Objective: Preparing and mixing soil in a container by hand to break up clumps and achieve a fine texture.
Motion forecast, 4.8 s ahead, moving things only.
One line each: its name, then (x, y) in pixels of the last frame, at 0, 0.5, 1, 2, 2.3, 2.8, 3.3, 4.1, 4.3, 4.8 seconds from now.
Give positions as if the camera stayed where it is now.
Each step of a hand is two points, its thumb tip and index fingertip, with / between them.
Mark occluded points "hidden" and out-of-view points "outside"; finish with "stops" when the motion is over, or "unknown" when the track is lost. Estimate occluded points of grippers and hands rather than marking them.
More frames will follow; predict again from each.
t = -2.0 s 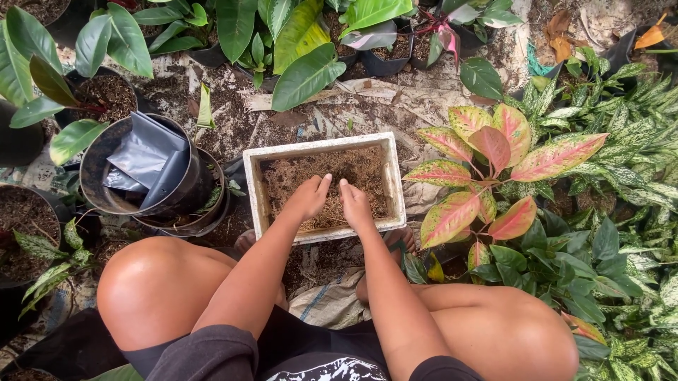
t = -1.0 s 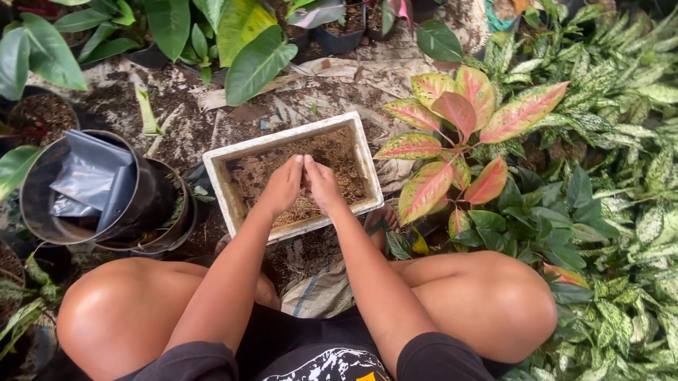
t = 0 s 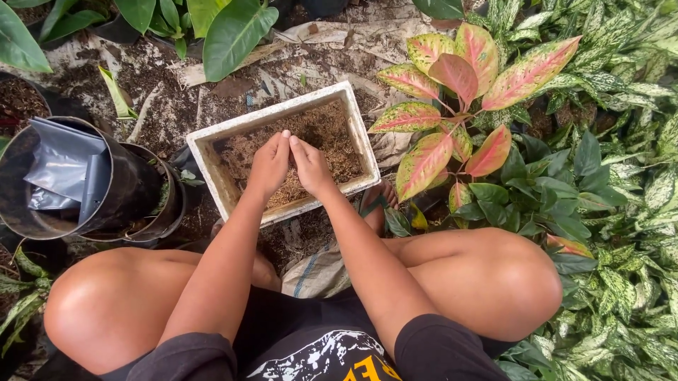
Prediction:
clumpy brown potting soil: (291, 156) (298, 151) (298, 157) (305, 160) (311, 159) (301, 156) (303, 154) (297, 154) stops
left hand: (286, 132)/(290, 155) (291, 136)/(299, 154) (283, 146)/(283, 152) (293, 146)/(299, 162) (297, 150)/(301, 164) (289, 146)/(302, 160) (296, 146)/(302, 163) (287, 143)/(302, 156) stops
right hand: (293, 141)/(288, 155) (309, 142)/(293, 156) (310, 159)/(304, 147) (307, 142)/(297, 159) (316, 141)/(306, 158) (304, 140)/(296, 159) (307, 134)/(294, 153) (296, 139)/(294, 160) (300, 139)/(296, 158) (294, 143)/(291, 140)

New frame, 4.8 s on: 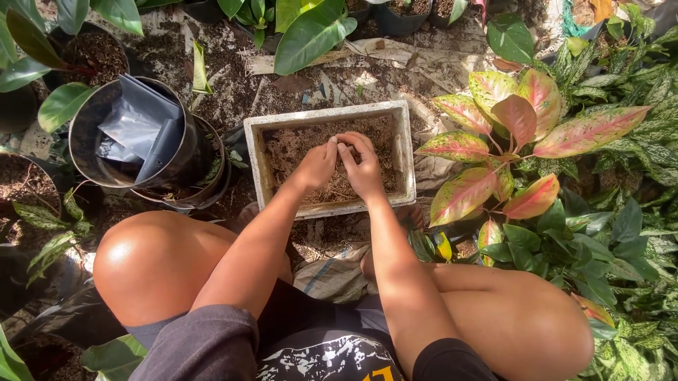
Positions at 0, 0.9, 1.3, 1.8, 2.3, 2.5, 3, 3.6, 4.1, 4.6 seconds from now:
clumpy brown potting soil: (339, 155) (341, 149) (341, 152) (334, 161) (314, 176) (317, 171) (323, 163) (326, 162) (333, 167) (348, 160)
left hand: (334, 137)/(344, 153) (339, 133)/(345, 139) (339, 131)/(343, 151) (321, 165)/(322, 153) (300, 181)/(292, 173) (297, 181)/(288, 173) (294, 182)/(288, 174) (297, 181)/(291, 170) (278, 168)/(279, 150) (277, 170)/(283, 148)
right hand: (342, 142)/(339, 138) (343, 138)/(339, 154) (345, 135)/(342, 154) (345, 151)/(355, 157) (324, 191)/(319, 159) (325, 172)/(331, 159) (318, 184)/(346, 138) (332, 174)/(344, 140) (340, 184)/(348, 160) (349, 166)/(351, 146)

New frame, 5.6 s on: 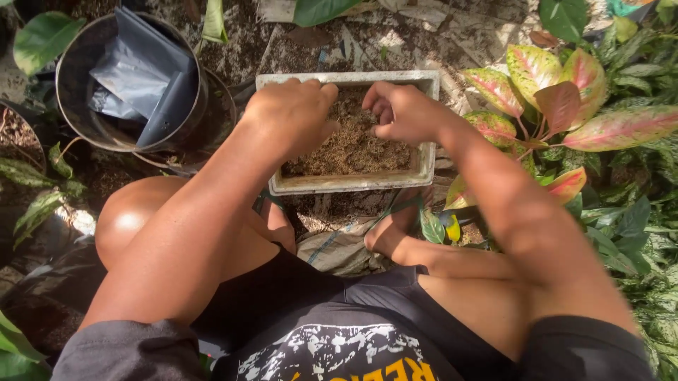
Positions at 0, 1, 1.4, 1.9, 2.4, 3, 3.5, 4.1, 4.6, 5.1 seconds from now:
clumpy brown potting soil: (362, 122) (385, 138) (384, 132) (376, 129) (370, 124) (376, 128) (371, 118) (390, 123) (379, 115) (378, 126)
left hand: (328, 133)/(317, 108) (379, 113)/(384, 135) (381, 116)/(378, 124) (365, 118)/(375, 139) (354, 100)/(361, 124) (353, 111)/(361, 129) (357, 124)/(374, 109) (369, 111)/(386, 125) (372, 116)/(386, 118) (360, 124)/(368, 151)
right hand: (377, 132)/(366, 106) (398, 135)/(396, 162) (380, 139)/(383, 163) (384, 123)/(377, 159) (380, 125)/(377, 141) (384, 143)/(394, 141) (382, 123)/(382, 138) (406, 107)/(392, 149) (386, 111)/(386, 137) (382, 112)/(393, 150)

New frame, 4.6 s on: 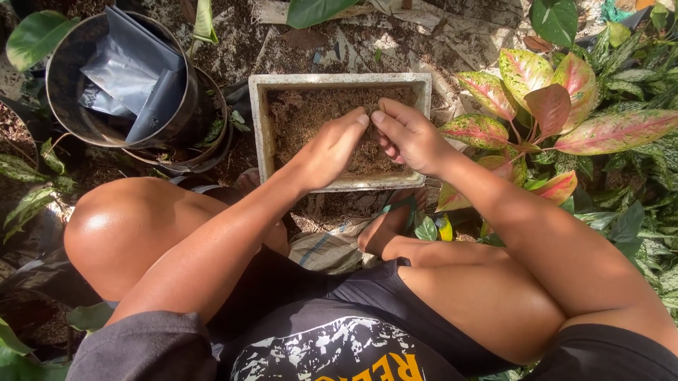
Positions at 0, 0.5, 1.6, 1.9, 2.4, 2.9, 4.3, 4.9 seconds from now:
left hand: (364, 115)/(379, 118) (353, 124)/(361, 152) (366, 105)/(370, 149) (354, 101)/(353, 138) (343, 102)/(340, 129) (357, 108)/(365, 125) (358, 106)/(375, 135) (357, 105)/(356, 109)
right hand: (379, 111)/(379, 138) (375, 112)/(386, 150) (371, 120)/(388, 153) (374, 120)/(391, 152) (375, 132)/(392, 154) (369, 126)/(380, 141) (386, 105)/(379, 132) (371, 136)/(375, 106)

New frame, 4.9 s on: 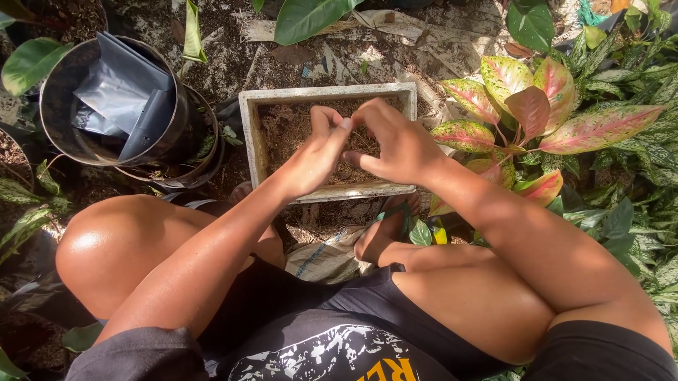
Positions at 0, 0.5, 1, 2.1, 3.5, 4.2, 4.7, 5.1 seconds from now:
clumpy brown potting soil: (355, 134) (359, 140) (354, 135) (366, 153) (351, 149) (358, 143) (356, 145) (352, 146)
left hand: (341, 122)/(341, 126) (349, 128)/(352, 144) (341, 123)/(355, 157) (358, 143)/(371, 167) (361, 158)/(347, 143) (349, 133)/(356, 153) (355, 147)/(345, 144) (350, 144)/(344, 146)
right hand: (355, 151)/(358, 123) (358, 141)/(359, 158) (367, 128)/(362, 154) (362, 163)/(376, 161) (358, 139)/(365, 161) (363, 142)/(366, 160) (361, 136)/(360, 164) (358, 130)/(340, 155)

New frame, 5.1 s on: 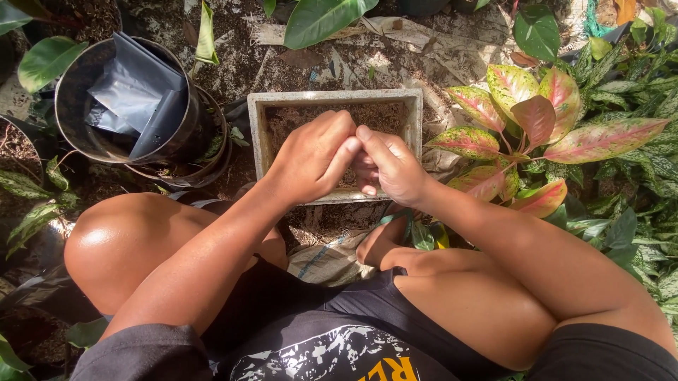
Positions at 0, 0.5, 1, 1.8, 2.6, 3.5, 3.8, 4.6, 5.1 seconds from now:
left hand: (357, 143)/(350, 145) (367, 146)/(355, 141) (355, 129)/(354, 143) (353, 143)/(330, 159) (350, 140)/(344, 154) (355, 138)/(362, 158) (348, 130)/(358, 148) (347, 135)/(336, 161) (355, 142)/(353, 158)
right hand: (364, 130)/(346, 155) (372, 125)/(359, 155) (369, 118)/(356, 144) (370, 137)/(368, 156) (366, 154)/(362, 153) (363, 153)/(368, 156) (352, 172)/(352, 175) (366, 159)/(374, 158) (361, 152)/(369, 158)

